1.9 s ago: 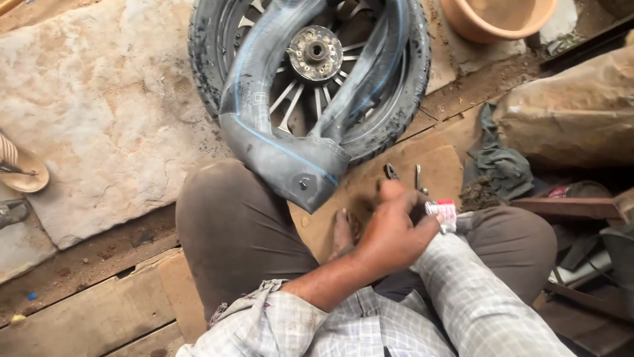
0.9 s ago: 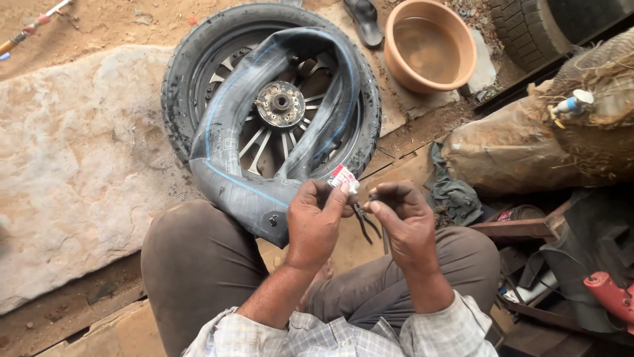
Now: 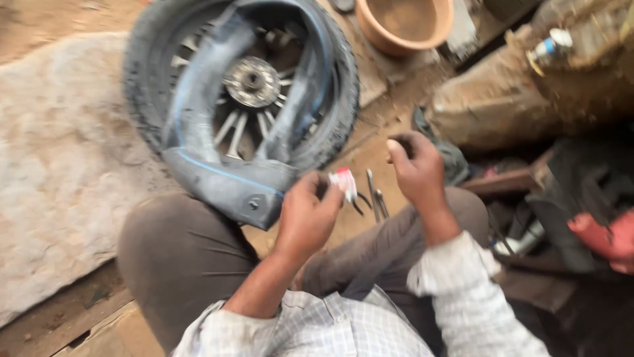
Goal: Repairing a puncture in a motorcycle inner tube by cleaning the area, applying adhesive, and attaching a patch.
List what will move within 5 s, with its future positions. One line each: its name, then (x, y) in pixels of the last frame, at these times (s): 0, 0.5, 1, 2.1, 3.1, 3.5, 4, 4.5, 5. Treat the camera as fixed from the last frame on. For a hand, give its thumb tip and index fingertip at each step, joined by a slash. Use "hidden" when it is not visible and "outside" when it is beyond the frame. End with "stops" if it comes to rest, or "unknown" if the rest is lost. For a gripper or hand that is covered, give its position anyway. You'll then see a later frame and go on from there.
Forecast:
small flattened red and white glue tube: (344, 182) (304, 225) (292, 225) (218, 207) (225, 206) (233, 216) (242, 214) (232, 220) (230, 220)
grey inner tube with blue stripe: (233, 185) (233, 185) (233, 185) (228, 164) (221, 151) (238, 167) stops
left hand: (337, 185)/(332, 191) (298, 232)/(292, 232) (275, 232)/(272, 232) (209, 208)/(221, 190) (202, 216)/(205, 205) (215, 221)/(223, 214) (228, 217)/(234, 212) (215, 224)/(222, 221) (208, 228)/(218, 221)
right hand: (388, 146)/(389, 142) (367, 193)/(367, 186) (499, 175)/(497, 173) (380, 236)/(383, 232) (323, 156)/(322, 151) (306, 181)/(297, 166) outside outside (524, 156)/(525, 144)

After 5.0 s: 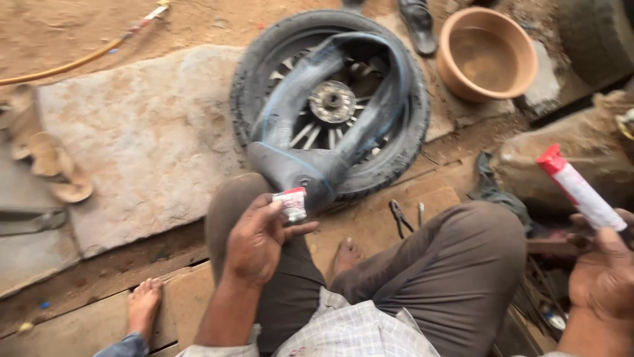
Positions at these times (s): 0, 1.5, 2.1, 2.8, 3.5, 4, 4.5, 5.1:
small flattened red and white glue tube: (291, 204) (363, 244) (351, 254) (303, 253) (305, 258) stops
long white glue tube with red end: (582, 188) (488, 330) hidden hidden hidden hidden hidden hidden
metal tin with hinged lid: hidden (500, 342) (507, 343) (528, 345) stops
left hand: (272, 205)/(282, 202) (359, 240)/(355, 244) (343, 259)/(336, 253) (287, 250)/(296, 244) stops
right hand: (595, 232)/(599, 220) (496, 322)/(505, 318) (527, 208)/(522, 201) (349, 242)/(327, 220) (346, 249)/(322, 238) (345, 235)/(319, 225) (349, 235)/(331, 229) (342, 239)/(321, 236)

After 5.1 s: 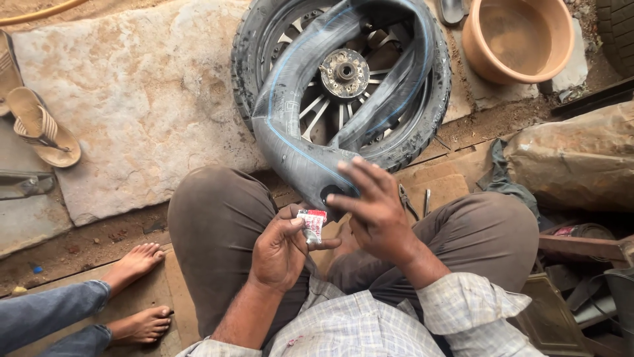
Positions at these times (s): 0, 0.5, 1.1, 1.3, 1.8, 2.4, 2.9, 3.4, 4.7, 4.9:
small flattened red and white glue tube: (312, 224) (311, 224) (309, 227) (311, 226) (310, 227) (312, 226) (318, 216) (366, 188) (331, 175) (329, 178)
left hand: (295, 219)/(307, 214) (293, 220)/(308, 212) (293, 220)/(308, 213) (293, 220)/(309, 212) (293, 221)/(308, 212) (295, 219)/(309, 214) (303, 218)/(312, 212) (305, 201)/(292, 179) (300, 189)/(308, 175) (300, 189)/(308, 174)
right hand: (353, 205)/(331, 202) (363, 204)/(340, 191) (356, 205)/(341, 206) (352, 202)/(331, 191) (355, 209)/(337, 205) (361, 198)/(342, 194) (356, 214)/(351, 196) (377, 193)/(381, 163) (337, 184)/(347, 148) (336, 186)/(344, 151)

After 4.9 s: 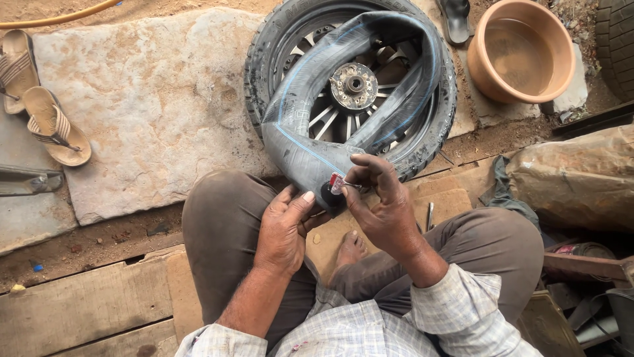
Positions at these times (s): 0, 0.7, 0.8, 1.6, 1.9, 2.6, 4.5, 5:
small flattened red and white glue tube: (338, 183) (366, 165) (369, 168) (340, 195) (340, 194) (336, 191) (484, 267) (484, 267)
right hand: (344, 191)/(355, 158) (374, 176)/(390, 139) (379, 178)/(387, 144) (356, 202)/(349, 193) (356, 200)/(349, 190) (354, 198)/(348, 189) outside/(470, 353) (439, 345)/(438, 339)

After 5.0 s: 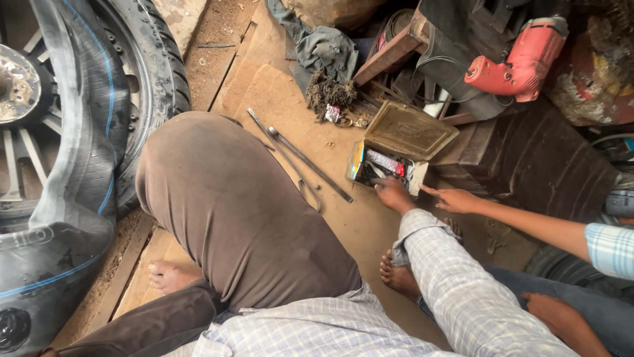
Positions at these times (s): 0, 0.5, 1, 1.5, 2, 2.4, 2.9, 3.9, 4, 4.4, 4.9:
grey inner tube with blue stripe: hidden (42, 285) (42, 298) (11, 302) outside outside outside outside outside outside outside
small round rubber patch: hidden hidden hidden hidden hidden outside outside (89, 279) (101, 271) (148, 238) (102, 261)
right hand: (376, 185)/(374, 180) (374, 174)/(375, 165) (375, 165)/(379, 164) (401, 80)/(394, 70) (367, 75)/(368, 73) outside outside (131, 172)/(121, 158) (129, 198)/(109, 185) (157, 249)/(139, 232) (102, 255)/(91, 229)

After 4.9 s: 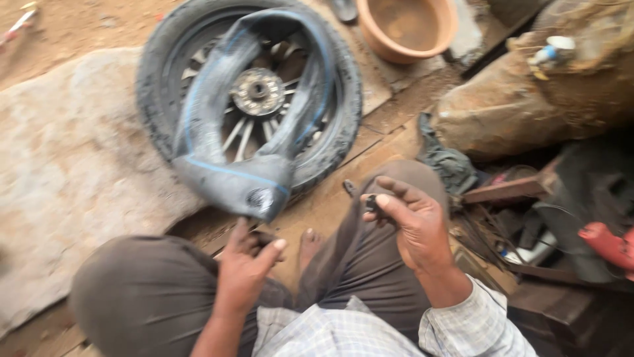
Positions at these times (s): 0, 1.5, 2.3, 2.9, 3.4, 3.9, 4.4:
small round rubber patch: (371, 202) (305, 236) (302, 239) (296, 237) (300, 239) (295, 245) (292, 247)
left hand: (277, 242)/(264, 223) (297, 244)/(273, 205) (295, 244)/(274, 204) (293, 242)/(276, 207) (290, 245)/(271, 205) (286, 253)/(268, 215) (282, 254)/(262, 208)
right hand: (385, 199)/(379, 182) (312, 232)/(305, 225) (309, 234)/(303, 225) (305, 243)/(302, 235) (329, 214)/(325, 212) (395, 129)/(401, 114) (349, 190)/(328, 154)

